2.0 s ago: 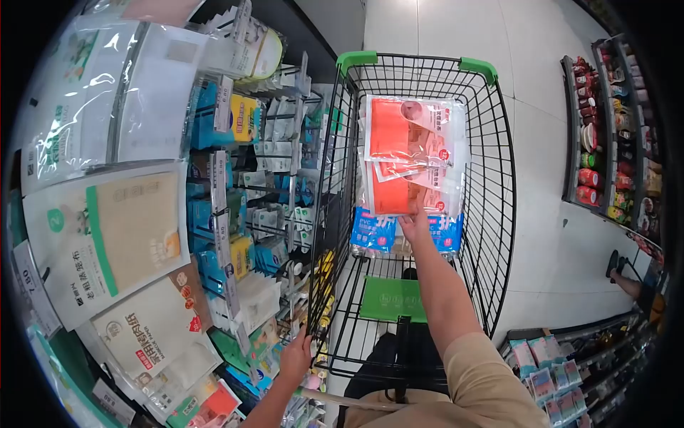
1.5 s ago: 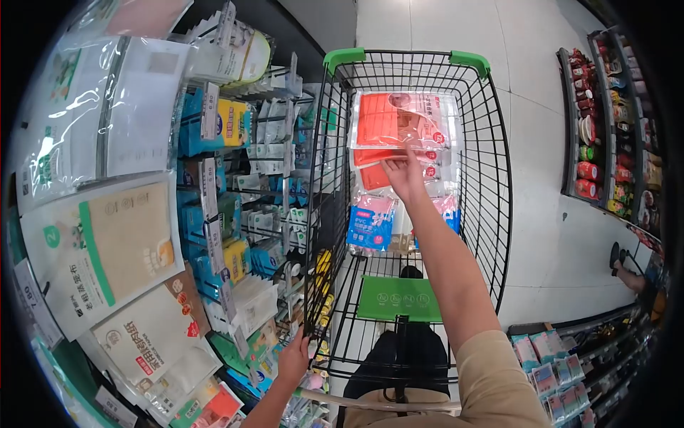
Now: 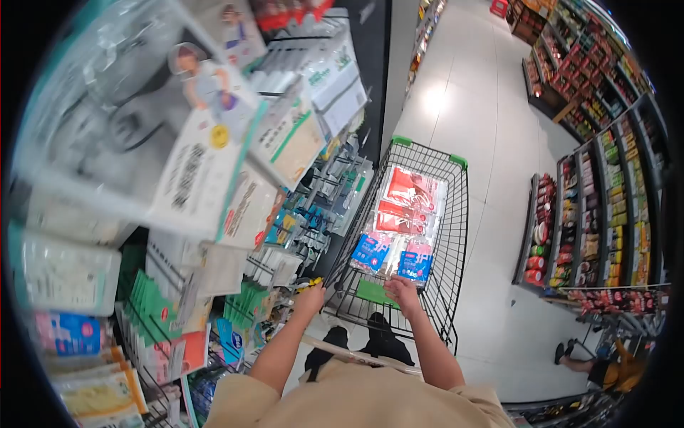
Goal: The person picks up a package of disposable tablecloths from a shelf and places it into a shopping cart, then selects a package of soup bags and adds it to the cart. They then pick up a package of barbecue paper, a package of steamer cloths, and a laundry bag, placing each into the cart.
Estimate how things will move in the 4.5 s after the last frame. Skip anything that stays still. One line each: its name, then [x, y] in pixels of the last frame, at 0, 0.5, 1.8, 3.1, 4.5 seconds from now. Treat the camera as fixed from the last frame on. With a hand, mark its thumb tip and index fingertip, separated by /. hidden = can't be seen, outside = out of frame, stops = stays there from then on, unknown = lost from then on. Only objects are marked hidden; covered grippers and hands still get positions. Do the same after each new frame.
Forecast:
red disposable tablecloth package: [184, 355] [184, 355] [184, 347] [196, 368] [247, 373]
left hand: [324, 289]/[320, 287] [302, 315]/[298, 302] [184, 369]/[177, 368] [201, 392]/[195, 388] [244, 396]/[241, 390]
right hand: [395, 281]/[392, 277] [391, 323]/[388, 318] [204, 362]/[188, 344] [191, 374]/[189, 359] [259, 378]/[251, 365]

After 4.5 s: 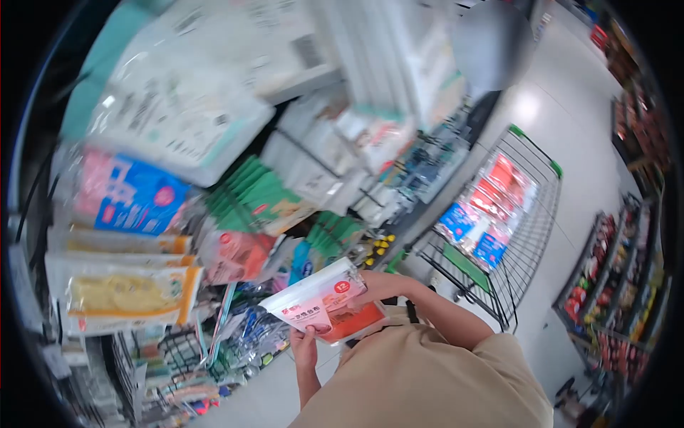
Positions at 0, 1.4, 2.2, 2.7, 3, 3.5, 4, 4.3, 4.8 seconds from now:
red disposable tablecloth package: [326, 303] [520, 192] [512, 179] stops
left hand: [311, 327]/[309, 320] [434, 230]/[424, 232] [434, 232]/[423, 232] [432, 227]/[427, 225] [395, 245]/[397, 241] [312, 291]/[318, 282] [234, 290]/[224, 284] [239, 281]/[232, 281] [232, 279]/[216, 279]
right hand: [352, 306]/[342, 293] [527, 198]/[523, 195] [508, 219]/[505, 218] [484, 290]/[481, 288] [476, 287]/[473, 283] [405, 277]/[402, 276] [363, 289]/[358, 287] [373, 288]/[367, 284] [380, 285]/[375, 281]

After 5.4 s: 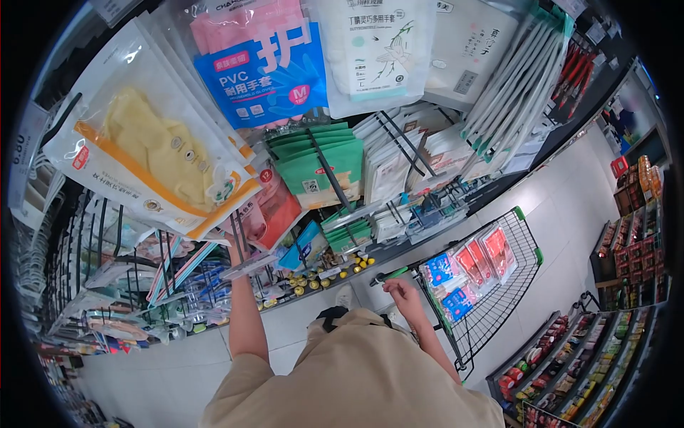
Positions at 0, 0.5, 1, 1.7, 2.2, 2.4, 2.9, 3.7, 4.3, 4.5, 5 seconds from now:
red disposable tablecloth package: [264, 214] [261, 238] [268, 259] [279, 290] [333, 276] [375, 273] [466, 293] [474, 300] [467, 276] [460, 274] [472, 275]
left hand: [244, 225]/[236, 221] [231, 250]/[225, 244] [239, 273]/[232, 259] [256, 307]/[248, 292] [313, 285]/[312, 281] [351, 274]/[349, 268] [447, 298]/[445, 288] [438, 273]/[439, 259] [428, 267]/[424, 260] [421, 265]/[418, 260] [419, 265]/[416, 262]
right hand: [392, 288]/[387, 284] [384, 293]/[382, 286] [318, 298]/[324, 254] [319, 304]/[320, 282] [365, 296]/[363, 273] [402, 294]/[402, 276] [480, 311]/[477, 304] [479, 308]/[477, 303] [471, 281]/[473, 278] [463, 279]/[464, 275] [473, 283]/[472, 280]

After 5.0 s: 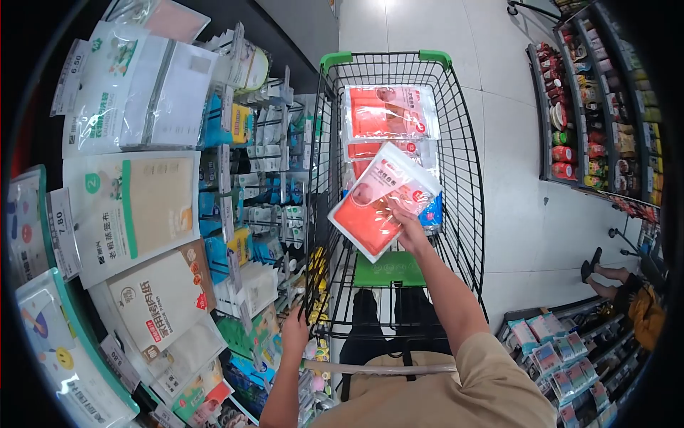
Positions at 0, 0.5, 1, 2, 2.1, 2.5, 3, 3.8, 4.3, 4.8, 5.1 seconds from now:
red disposable tablecloth package: [384, 201] [393, 135] [389, 110] [385, 104] stops
left hand: [303, 313]/[301, 307] [303, 314]/[301, 308] [303, 314]/[302, 309] [310, 317]/[309, 314] [310, 316]/[309, 312] [306, 311]/[304, 303] [304, 346]/[296, 329] [227, 398]/[220, 394] [192, 403]/[182, 400] stops
right hand: [393, 214]/[390, 205] [404, 143]/[398, 129] [400, 148]/[399, 145] [394, 203]/[399, 197] [403, 244]/[408, 232] [415, 306]/[417, 288] [418, 323]/[419, 313] [343, 354]/[343, 346] [351, 352]/[349, 343] stops

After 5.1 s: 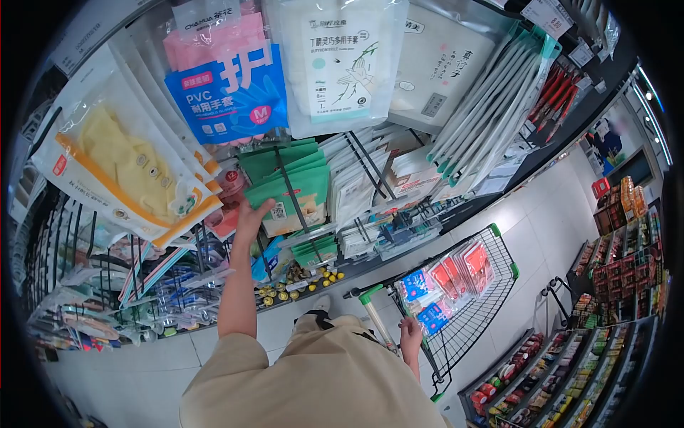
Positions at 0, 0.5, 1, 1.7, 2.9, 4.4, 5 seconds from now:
green soup bag packages: [289, 196] [296, 225] [308, 251] [344, 281] [453, 310] [432, 281] [428, 284]
left hand: [272, 200]/[270, 193] [275, 222]/[273, 213] [284, 246]/[283, 237] [325, 271]/[326, 262] [418, 288]/[420, 273] [398, 280]/[395, 274] [404, 274]/[398, 274]
right hand: [405, 322]/[404, 319] [402, 320]/[401, 314] [384, 305]/[386, 295] [365, 311]/[373, 298] [450, 330]/[455, 325] [424, 299]/[432, 300] [435, 329]/[435, 328]

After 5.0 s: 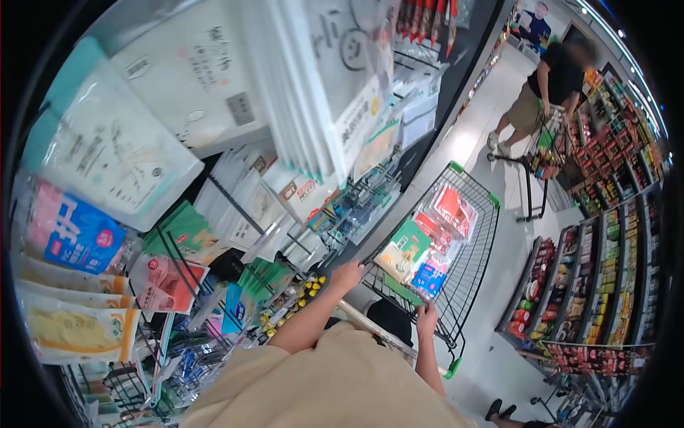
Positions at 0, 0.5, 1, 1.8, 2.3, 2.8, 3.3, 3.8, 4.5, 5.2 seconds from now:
white steamer cloth packages: [244, 209] [244, 209] [244, 209] [253, 210] [253, 211] [249, 213] [253, 226] [263, 233] [272, 236] [277, 246]
left hand: [361, 266]/[357, 268] [347, 270]/[346, 261] [257, 253]/[233, 248] [252, 238]/[235, 231] [255, 228]/[243, 220] [251, 226]/[247, 220] [252, 235]/[247, 229] [258, 239]/[253, 231] [254, 243]/[243, 230] [235, 228]/[237, 221]
right hand: [423, 305]/[423, 302] [407, 304]/[409, 299] [398, 309]/[401, 301] [393, 305]/[395, 296] [390, 302]/[390, 296] [388, 305]/[388, 296] [387, 304]/[388, 296] [380, 299]/[384, 284] [319, 250]/[306, 246] [318, 257]/[310, 256]

